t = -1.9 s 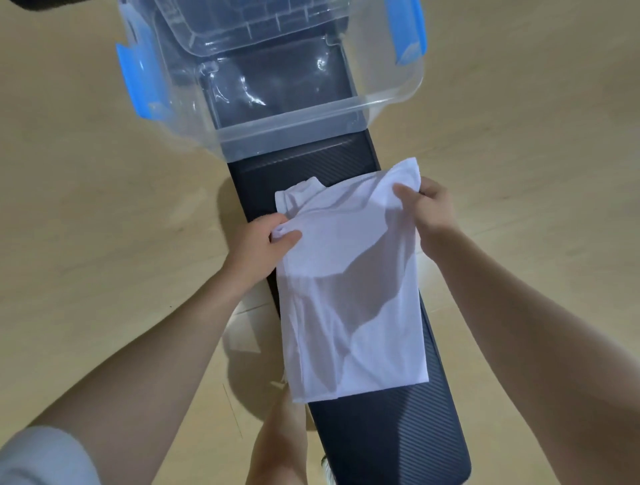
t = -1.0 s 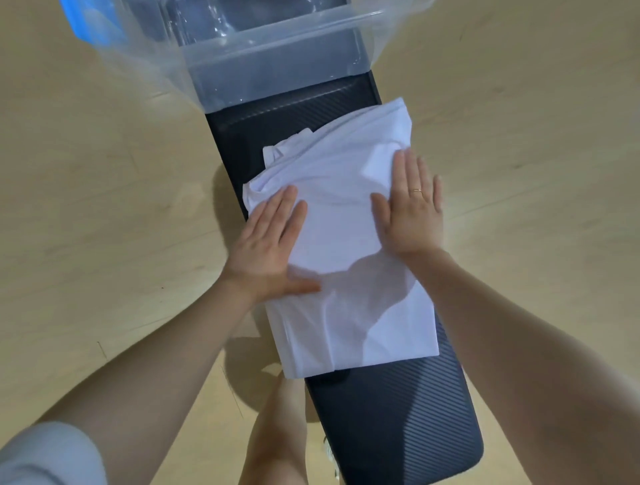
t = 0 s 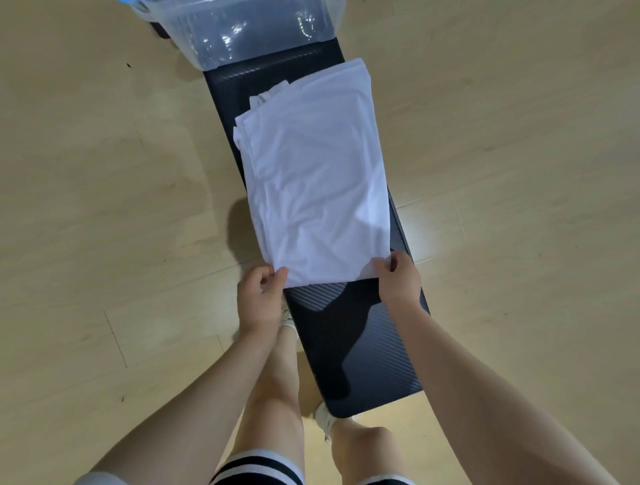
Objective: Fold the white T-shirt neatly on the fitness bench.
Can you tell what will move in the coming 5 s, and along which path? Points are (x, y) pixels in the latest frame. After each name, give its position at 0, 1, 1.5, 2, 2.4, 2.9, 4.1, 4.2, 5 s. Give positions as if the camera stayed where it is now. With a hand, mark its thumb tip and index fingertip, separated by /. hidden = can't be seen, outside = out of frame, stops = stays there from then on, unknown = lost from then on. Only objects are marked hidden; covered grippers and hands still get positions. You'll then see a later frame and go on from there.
white T-shirt: (315, 180) (315, 191) (312, 195) (382, 341) (358, 295) (312, 183) (319, 214) (317, 219) (318, 238)
left hand: (283, 267)/(281, 275) (296, 272)/(260, 246) (278, 278)/(277, 274) (283, 346)/(273, 336) (262, 219)/(271, 228) (227, 107)/(233, 102) (263, 246)/(270, 240) (271, 267)/(275, 263) (303, 249)/(301, 223)
right hand: (381, 259)/(383, 268) (365, 281)/(384, 248) (362, 274)/(366, 276) (493, 349)/(519, 331) (447, 189)/(455, 197) (347, 87)/(343, 75) (389, 198)/(396, 218) (380, 224)/(394, 231) (327, 227)/(330, 207)

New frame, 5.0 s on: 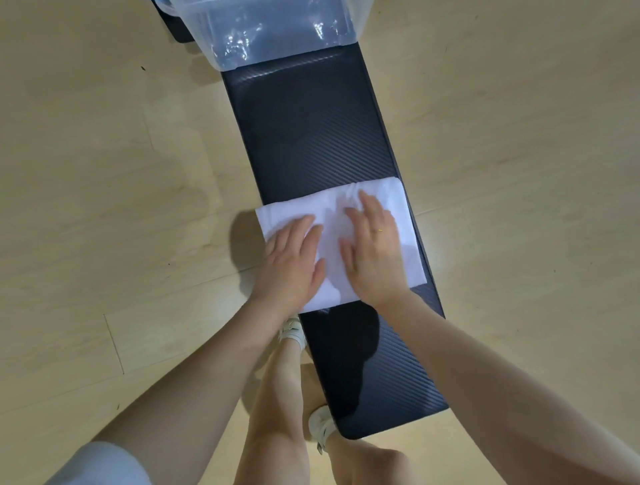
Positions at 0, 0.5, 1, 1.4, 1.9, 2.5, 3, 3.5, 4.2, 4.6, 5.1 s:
white T-shirt: (335, 245) (334, 242) (345, 247) (344, 244) (516, 243) (344, 310) (371, 300) (366, 289) (365, 287) (370, 284) (372, 264)
left hand: (320, 256)/(318, 229) (337, 279)/(304, 195) (373, 188)/(364, 166) (374, 196)/(364, 191) (466, 200)/(475, 193) (277, 298)/(285, 301) (370, 252)/(360, 253) (347, 284)/(371, 266) (337, 276)/(368, 229) (340, 253)/(345, 230) (296, 209)/(307, 208)
right hand: (346, 234)/(348, 214) (358, 228)/(368, 198) (397, 261)/(418, 257) (385, 273)/(387, 285) (516, 307)/(545, 311) (318, 389)/(318, 381) (420, 324)/(413, 329) (413, 310)/(424, 318) (370, 328)/(406, 320) (327, 318)/(353, 291) (361, 286)/(375, 257)

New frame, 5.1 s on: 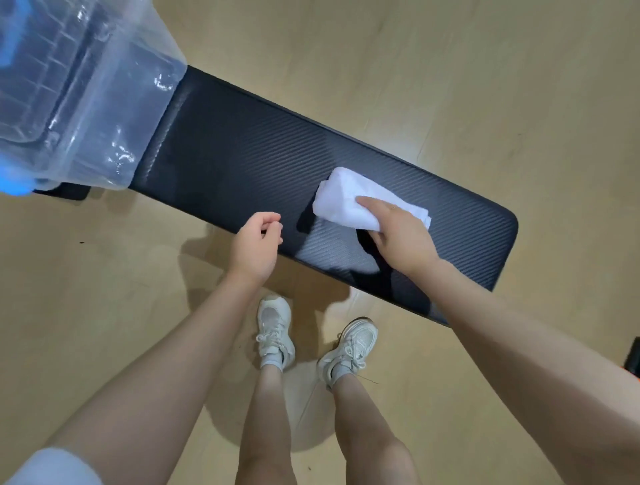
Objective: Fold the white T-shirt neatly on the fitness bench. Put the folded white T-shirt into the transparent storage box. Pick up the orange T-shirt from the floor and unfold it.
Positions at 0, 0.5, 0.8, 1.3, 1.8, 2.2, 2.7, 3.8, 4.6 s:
white T-shirt: (362, 203) (167, 186) (16, 82) (93, 62) (103, 83) (110, 74) stops
left hand: (274, 222)/(280, 214) outside outside outside outside outside unknown
right hand: (370, 225)/(359, 196) (103, 174)/(128, 137) outside (50, 37)/(74, 32) (56, 35)/(100, 35) outside unknown

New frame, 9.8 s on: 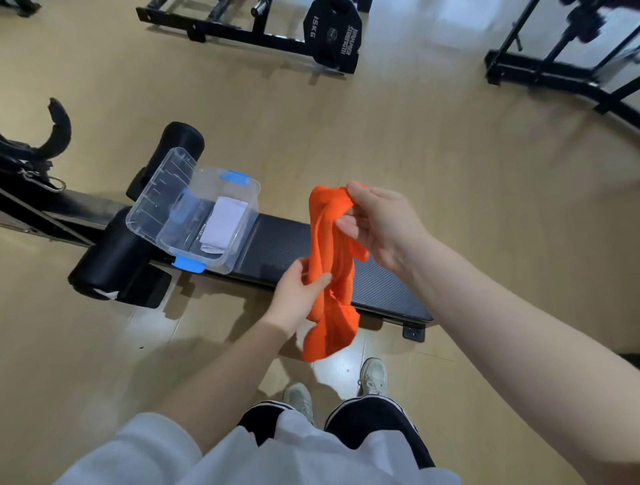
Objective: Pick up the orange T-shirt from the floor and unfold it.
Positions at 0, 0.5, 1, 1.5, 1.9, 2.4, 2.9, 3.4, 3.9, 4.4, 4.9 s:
orange T-shirt: (332, 270) (332, 263) (352, 304) (441, 310) (452, 304) (476, 288) (480, 292) (524, 308) (568, 320) (610, 346) (515, 312)
left hand: (329, 273)/(324, 264) (322, 211)/(330, 204) (313, 260)/(308, 248) (425, 288)/(424, 286) (481, 238)/(488, 243) (459, 205)/(469, 216) (444, 214)/(456, 218) (541, 256)/(551, 260) (616, 237)/(636, 221) (635, 237)/outside (566, 188)/(616, 162)
right hand: (346, 184)/(341, 197) (337, 292)/(343, 276) (389, 273)/(385, 280) (468, 254)/(471, 259) (455, 280)/(464, 267) (505, 228)/(509, 238) (527, 242)/(520, 249) (536, 227)/(525, 222) (586, 244)/(621, 245) (605, 287)/(577, 292) (510, 309)/(515, 320)

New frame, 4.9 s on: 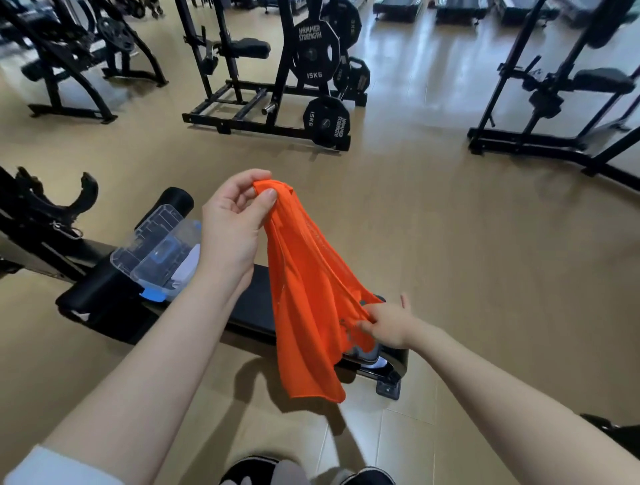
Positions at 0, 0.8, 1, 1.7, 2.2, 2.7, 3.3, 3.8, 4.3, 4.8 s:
orange T-shirt: (310, 298) (229, 290) (208, 293) (171, 318) (176, 327) (181, 336) (156, 355) (136, 361) (129, 350) (144, 343)
left hand: (273, 193)/(272, 173) (155, 207)/(151, 197) (148, 209)/(136, 201) (112, 238)/(114, 238) (116, 255)/(119, 254) (140, 274)/(136, 289) (165, 299)/(157, 303) (161, 321)/(145, 305) (121, 290)/(119, 287) (138, 287)/(130, 288)
right hand: (355, 314)/(366, 326) (335, 269)/(330, 264) (305, 275)/(303, 277) (286, 271)/(285, 274) (261, 306)/(250, 298) (256, 312)/(254, 313) (181, 299)/(175, 306) (175, 293)/(159, 297) (146, 335)/(151, 318) (211, 319)/(218, 320)

